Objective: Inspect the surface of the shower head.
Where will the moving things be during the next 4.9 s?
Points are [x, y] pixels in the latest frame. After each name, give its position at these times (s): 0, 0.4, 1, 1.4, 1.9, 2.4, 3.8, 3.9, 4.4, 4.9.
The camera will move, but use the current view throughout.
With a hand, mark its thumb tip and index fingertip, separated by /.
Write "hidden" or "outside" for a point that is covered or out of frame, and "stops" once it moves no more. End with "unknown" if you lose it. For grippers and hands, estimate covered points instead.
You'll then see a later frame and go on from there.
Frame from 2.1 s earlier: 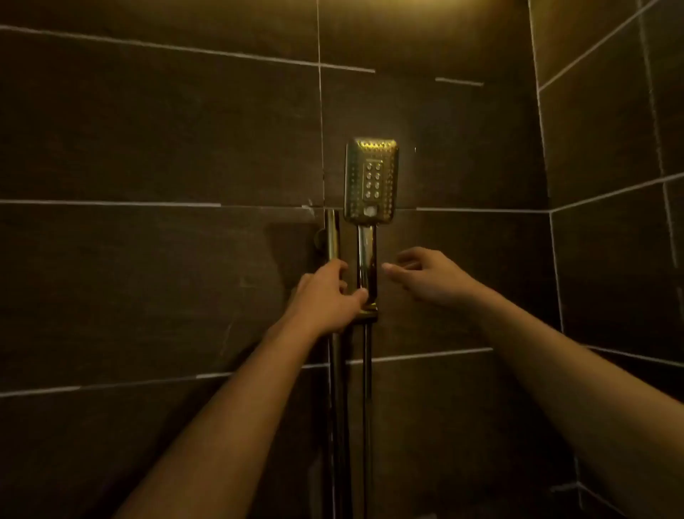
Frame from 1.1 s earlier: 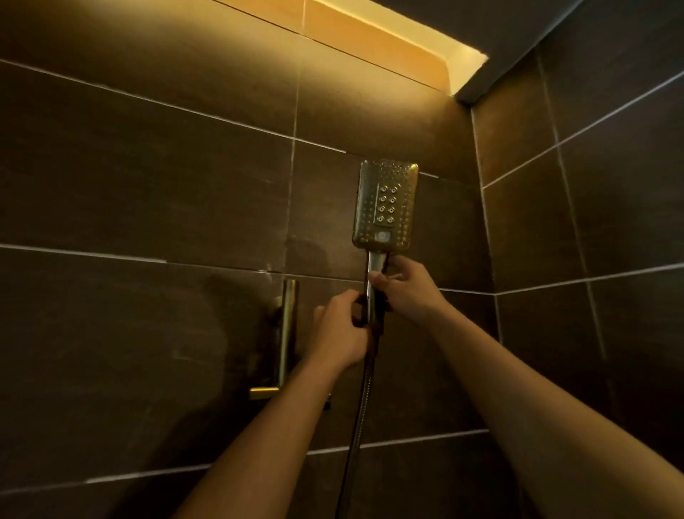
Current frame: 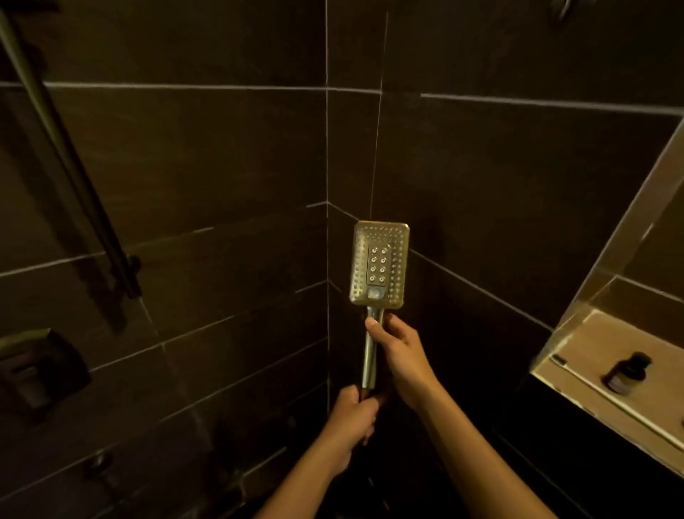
rectangular chrome shower head: [378, 278] [380, 305] [291, 303] [248, 309] [251, 305] [268, 296] [223, 301] [223, 301] [223, 300] [244, 302]
metal shower hose: [363, 407] [362, 429] hidden hidden hidden hidden hidden hidden hidden outside
left hand: [381, 400]/[376, 399] [375, 427]/[371, 424] [289, 412]/[281, 413] [282, 430]/[264, 440] [298, 410]/[282, 417] [289, 418]/[288, 412] [281, 414]/[274, 412] [280, 415]/[268, 416] [275, 415]/[260, 408] [270, 414]/[267, 414]
right hand: [366, 322]/[360, 316] [349, 333]/[351, 349] [268, 336]/[278, 338] [274, 349]/[256, 356] [258, 351]/[270, 346] [265, 348]/[253, 340] [217, 362]/[244, 336] [222, 359]/[240, 337] [241, 361]/[240, 334] [217, 373]/[251, 348]

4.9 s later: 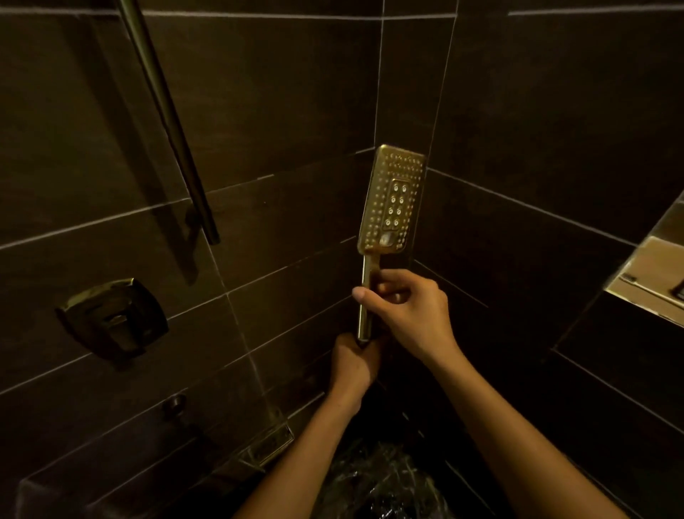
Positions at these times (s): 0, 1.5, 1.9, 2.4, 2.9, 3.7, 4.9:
rectangular chrome shower head: [390, 218] [367, 227] [389, 223] [393, 227] [350, 219] [387, 210] [345, 208]
left hand: [395, 327]/[377, 334] [388, 338]/[381, 342] [394, 336]/[397, 327] [394, 333]/[376, 337] [395, 329]/[394, 327] [386, 326]/[376, 329] [383, 323]/[383, 325]
right hand: [358, 289]/[373, 270] [370, 295]/[359, 264] [377, 284]/[360, 267] [353, 284]/[362, 263] [367, 269]/[352, 266] [374, 266]/[358, 252] [339, 262]/[343, 262]

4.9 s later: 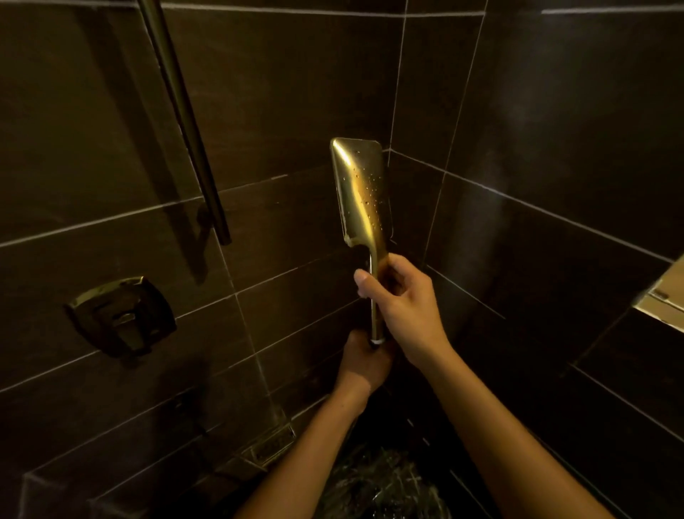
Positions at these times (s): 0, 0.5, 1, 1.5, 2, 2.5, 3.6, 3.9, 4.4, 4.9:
rectangular chrome shower head: [364, 214] [406, 184] [403, 187] [399, 171] [380, 71] outside outside outside outside [539, 98]
metal shower hose: hidden [332, 411] [293, 390] [302, 335] [298, 265] [247, 150] [200, 96] [209, 110] [257, 280] [257, 280]
left hand: [400, 335]/[399, 337] [386, 309]/[371, 312] [346, 298]/[351, 259] [330, 246]/[348, 227] [318, 131]/[306, 126] outside outside outside [251, 1]/outside [506, 208]/[510, 204]
right hand: [358, 271]/[361, 271] [390, 245]/[382, 230] [399, 233]/[391, 222] [399, 214]/[390, 204] [379, 134]/[368, 122] [341, 37]/[324, 28] [315, 33]/[297, 17] [320, 47]/[303, 34] [399, 57]/[385, 42] [513, 172]/[495, 169]

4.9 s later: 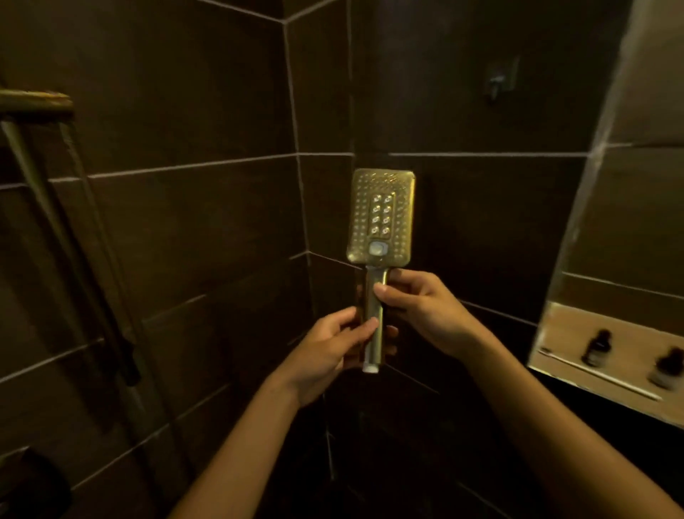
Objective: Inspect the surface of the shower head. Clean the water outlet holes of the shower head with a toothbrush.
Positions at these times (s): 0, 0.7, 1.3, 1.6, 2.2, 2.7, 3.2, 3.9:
rectangular chrome shower head: [381, 232] [493, 347] [457, 375] [410, 435] [331, 491] [325, 499] [326, 500] [331, 495]
white toothbrush: [598, 375] [608, 373] [584, 368] [466, 448] [336, 516] [336, 489] [339, 494] [361, 472]
left hand: [376, 323]/[385, 314] [531, 445]/[517, 416] [483, 462]/[463, 425] [409, 502]/[402, 489] outside outside outside outside
right hand: [377, 290]/[366, 286] [618, 376]/[614, 366] [596, 386]/[585, 383] [479, 459]/[472, 468] outside [356, 496]/[356, 505] [362, 498]/[365, 507] [379, 479]/[380, 490]

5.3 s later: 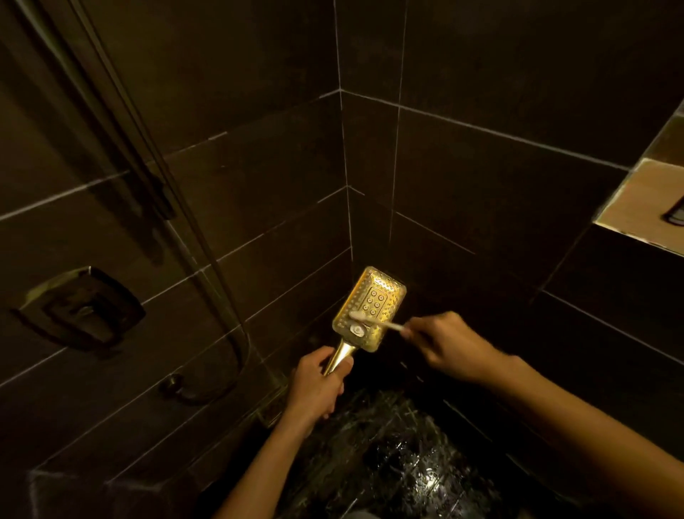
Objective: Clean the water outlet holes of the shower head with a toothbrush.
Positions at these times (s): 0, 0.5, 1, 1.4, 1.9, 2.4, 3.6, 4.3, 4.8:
white toothbrush: [389, 325] [394, 323] [391, 314] [411, 296] [407, 315] [400, 351] [414, 300] [397, 322] [398, 319]
left hand: [349, 356]/[350, 358] [344, 359]/[345, 358] [345, 358]/[346, 361] [345, 360]/[346, 363] [344, 358]/[349, 363] [349, 357]/[353, 364] [348, 361]/[352, 366] [352, 362]/[357, 365] [359, 361]/[362, 365]
right hand: [403, 332]/[406, 342] [409, 332]/[411, 342] [410, 324]/[410, 333] [428, 308]/[429, 319] [425, 323]/[429, 334] [417, 356]/[424, 368] [429, 310]/[428, 318] [415, 327]/[416, 338] [415, 323]/[415, 332]

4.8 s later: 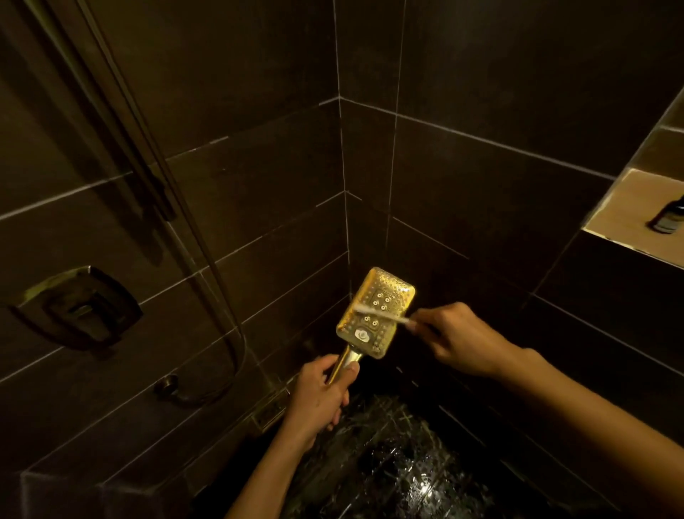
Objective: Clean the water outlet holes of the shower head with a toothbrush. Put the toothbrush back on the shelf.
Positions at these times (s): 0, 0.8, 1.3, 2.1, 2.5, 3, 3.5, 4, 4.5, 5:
rectangular chrome shower head: [372, 320] [368, 318] [368, 324] [382, 321] [414, 305] [512, 281] [519, 273] [488, 240] [370, 138] [221, 2]
white toothbrush: [392, 318] [378, 344] [394, 334] [433, 334] [475, 334] [660, 246] [662, 240] [658, 230] [658, 230] hidden
left hand: [355, 361]/[358, 365] [349, 359]/[350, 357] [350, 367]/[352, 368] [368, 361]/[371, 368] [405, 346]/[408, 352] [501, 321]/[503, 324] [515, 316]/[516, 319] [486, 311]/[484, 310] [371, 233]/[377, 221] [160, 94]/[153, 84]
right hand: [409, 324]/[410, 333] [393, 351]/[396, 361] [411, 340]/[413, 352] [451, 343]/[450, 353] [490, 345]/[480, 352] [678, 260]/[671, 253] [672, 247]/[661, 238] [530, 276]/[517, 264] [354, 196]/[353, 212] [224, 81]/[216, 87]

